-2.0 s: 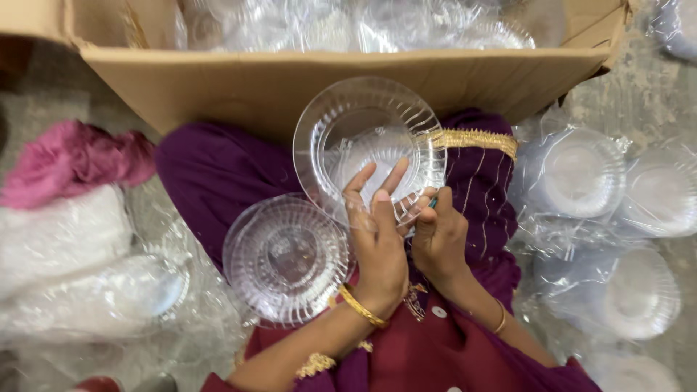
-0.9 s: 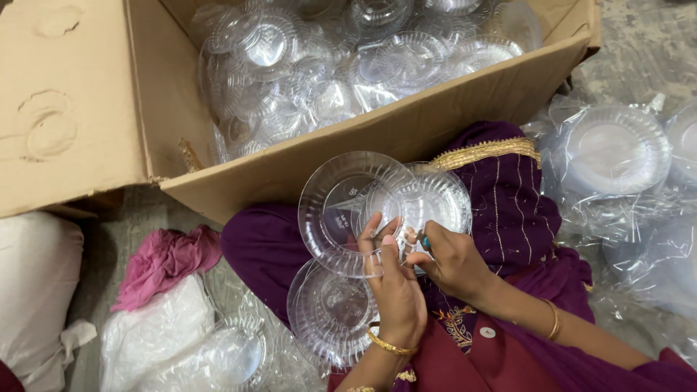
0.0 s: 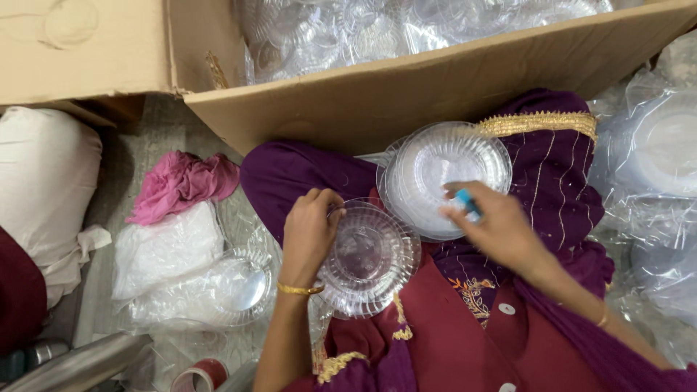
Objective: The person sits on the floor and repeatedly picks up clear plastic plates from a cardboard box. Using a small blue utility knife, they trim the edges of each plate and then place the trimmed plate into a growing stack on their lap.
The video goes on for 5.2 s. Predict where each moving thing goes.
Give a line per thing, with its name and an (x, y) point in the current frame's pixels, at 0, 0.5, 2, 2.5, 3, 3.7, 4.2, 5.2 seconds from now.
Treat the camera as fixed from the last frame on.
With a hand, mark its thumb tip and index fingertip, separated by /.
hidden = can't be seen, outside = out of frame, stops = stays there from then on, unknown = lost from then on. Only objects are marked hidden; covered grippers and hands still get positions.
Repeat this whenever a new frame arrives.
small blue utility knife: (467, 204) (520, 202) (533, 231) (509, 236) (514, 241) (530, 258) (516, 255) (511, 253)
clear plastic plate: (362, 257) (440, 188) (444, 276) (467, 301) (468, 302) (460, 302) stops
left hand: (346, 208)/(337, 200) (383, 198)/(382, 166) (391, 208)/(412, 188) (464, 229)/(487, 227) (463, 230)/(492, 231) (457, 229)/(477, 232) (460, 233)/(480, 235) (452, 231)/(470, 231)
right hand: (446, 210)/(447, 188) (488, 178)/(485, 176) (529, 221)/(501, 210) (562, 319)/(512, 250) (568, 316)/(489, 253) (560, 339)/(530, 269) (553, 334)/(520, 262) (553, 327)/(506, 256)

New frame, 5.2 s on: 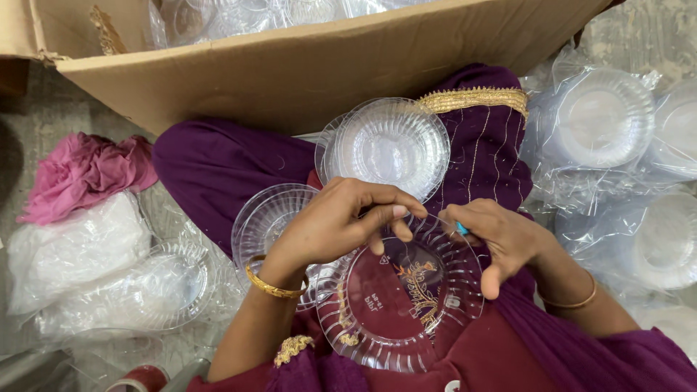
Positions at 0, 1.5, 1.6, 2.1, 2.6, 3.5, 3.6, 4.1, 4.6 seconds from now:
small blue utility knife: (461, 229) (459, 235) (459, 236) (461, 242) (470, 244) (468, 257) (475, 221) (492, 154) (487, 169)
clear plastic plate: (400, 291) (398, 292) (398, 292) (399, 294) (399, 295) (387, 279) (392, 254) (416, 210) (404, 181)
left hand: (401, 211)/(419, 210) (403, 216)/(422, 215) (403, 217)/(422, 216) (405, 217)/(424, 216) (401, 215)/(419, 214) (369, 194)/(391, 188) (348, 167)/(371, 152) (372, 165)/(387, 130) (354, 150)/(358, 117)
right hand: (497, 298)/(456, 232) (475, 266)/(456, 243) (477, 265)/(459, 243) (493, 320)/(441, 225) (491, 309)/(465, 248) (467, 275)/(452, 253) (462, 243)/(451, 219) (448, 151)/(449, 142) (458, 145)/(443, 154)

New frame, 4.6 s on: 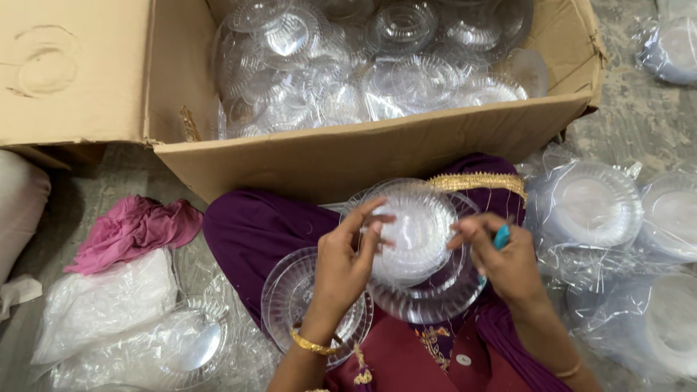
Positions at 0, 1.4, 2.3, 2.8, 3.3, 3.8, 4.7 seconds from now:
small blue utility knife: (497, 245) (465, 242) (459, 220) (455, 218) (495, 216) (487, 238) (468, 229)
clear plastic plate: (419, 253) (399, 228) hidden hidden hidden hidden hidden
clear plastic plate: (317, 305) (295, 282) (402, 229) (400, 227) (404, 235) (404, 235) hidden
clear plastic plate: hidden hidden (311, 310) (311, 310) (311, 310) (308, 245) (403, 237)
left hand: (375, 222)/(379, 194) (247, 259)/(250, 243) (370, 237)/(361, 198) (367, 217)/(336, 194) (325, 250)/(314, 216) (263, 235)/(270, 219) (359, 236)/(350, 207)
right hand: (468, 221)/(455, 229) (436, 236)/(436, 228) (436, 226)/(448, 207) (430, 217)/(450, 197) (470, 211)/(478, 202) (458, 224)/(455, 216) (441, 232)/(456, 225)

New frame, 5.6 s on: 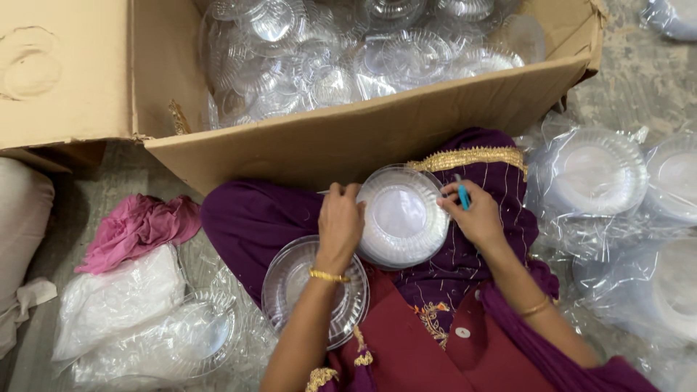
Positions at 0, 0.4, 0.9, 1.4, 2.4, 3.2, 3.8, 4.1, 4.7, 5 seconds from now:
small blue utility knife: (463, 196) (471, 223) (472, 223) (470, 226) (459, 235) (520, 221) (500, 229) (528, 211) (516, 211) (514, 214)
clear plastic plate: (402, 216) (412, 211) (413, 212) (408, 207) (398, 235) (427, 174) (400, 196) (419, 215) (431, 232) (426, 224)
left hand: (364, 203)/(358, 185) (357, 181)/(368, 158) (362, 178)/(379, 156) (361, 169)/(378, 163) (350, 189)/(358, 182) (376, 227)/(360, 184) (396, 222)/(403, 191) (395, 230)/(419, 216) (403, 240)/(431, 235) (403, 235)/(429, 227)
right hand: (438, 199)/(444, 191) (448, 204)/(434, 200) (454, 207)/(433, 201) (448, 202)/(433, 198) (425, 225)/(418, 213) (517, 182)/(494, 174) (477, 207)/(473, 192) (509, 255)/(509, 218) (520, 294)/(511, 222) (510, 267)/(503, 223)

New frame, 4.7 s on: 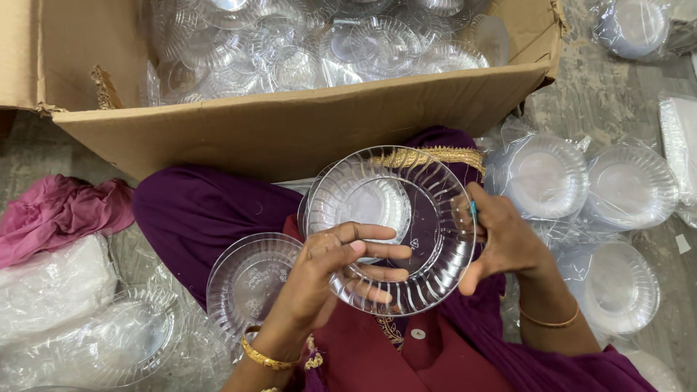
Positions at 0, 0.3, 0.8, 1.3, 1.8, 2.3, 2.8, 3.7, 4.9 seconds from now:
small blue utility knife: (473, 211) (471, 215) (469, 202) (464, 205) (455, 200) (446, 203) (443, 196) (422, 183) (398, 197)
clear plastic plate: (390, 230) (387, 222) (392, 211) (384, 207) (378, 188) (374, 170) (376, 166) (361, 157) (349, 153)
left hand: (361, 239)/(390, 233) (362, 234)/(388, 225) (361, 230)/(389, 220) (354, 228)/(380, 217) (353, 208)/(376, 195) (359, 195)/(376, 174) (363, 189)/(377, 168) (362, 178)/(365, 158) (351, 177)/(350, 156)
right hand: (472, 293)/(467, 222) (464, 267)/(460, 222) (460, 280)/(467, 216) (453, 252)/(457, 218) (439, 258)/(444, 198) (417, 243)/(438, 202) (418, 227)/(435, 192) (415, 187)/(418, 172) (374, 201)/(393, 187)

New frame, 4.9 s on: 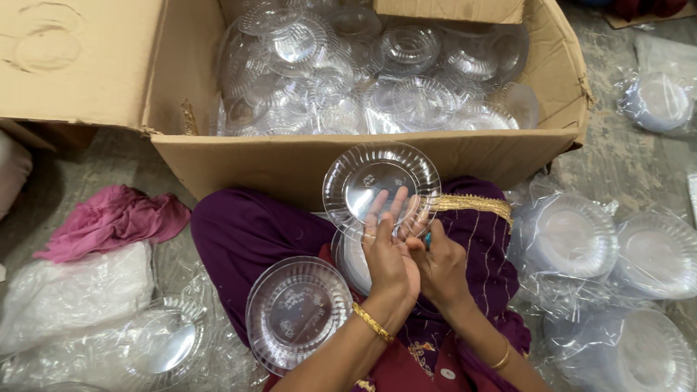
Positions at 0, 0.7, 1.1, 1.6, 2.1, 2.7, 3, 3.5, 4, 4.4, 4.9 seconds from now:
small blue utility knife: (427, 236) (480, 247) (415, 269) (458, 257) (477, 265) (476, 247) (454, 248) (475, 259) (470, 270) (466, 272) (477, 276)
clear plastic plate: (381, 191) (397, 249) (397, 249) hidden hidden hidden hidden hidden hidden hidden hidden
clear plastic plate: (301, 315) (304, 312) (334, 283) (396, 221) (393, 226) (393, 250) (393, 250) hidden hidden hidden hidden
clear plastic plate: hidden hidden (300, 313) (300, 313) (300, 313) (298, 312) (292, 269) (434, 226) (406, 240) (416, 218) (416, 208)
left hand: (384, 213)/(384, 194) (277, 273)/(268, 263) (290, 244)/(293, 230) (335, 254)/(332, 219) (328, 261)/(326, 224) (278, 279)/(277, 252) (250, 244)/(259, 226) (385, 250)/(372, 205) (347, 229)/(349, 210) (371, 254)/(348, 213) (347, 241)/(344, 233)
right hand: (404, 238)/(421, 227) (454, 248)/(467, 230) (390, 258)/(383, 251) (441, 221)/(431, 221) (458, 230)/(445, 226) (459, 240)/(464, 232) (429, 248)/(431, 234) (463, 222)/(458, 223) (449, 242)/(441, 221) (457, 234)/(445, 221) (472, 238)/(452, 231)

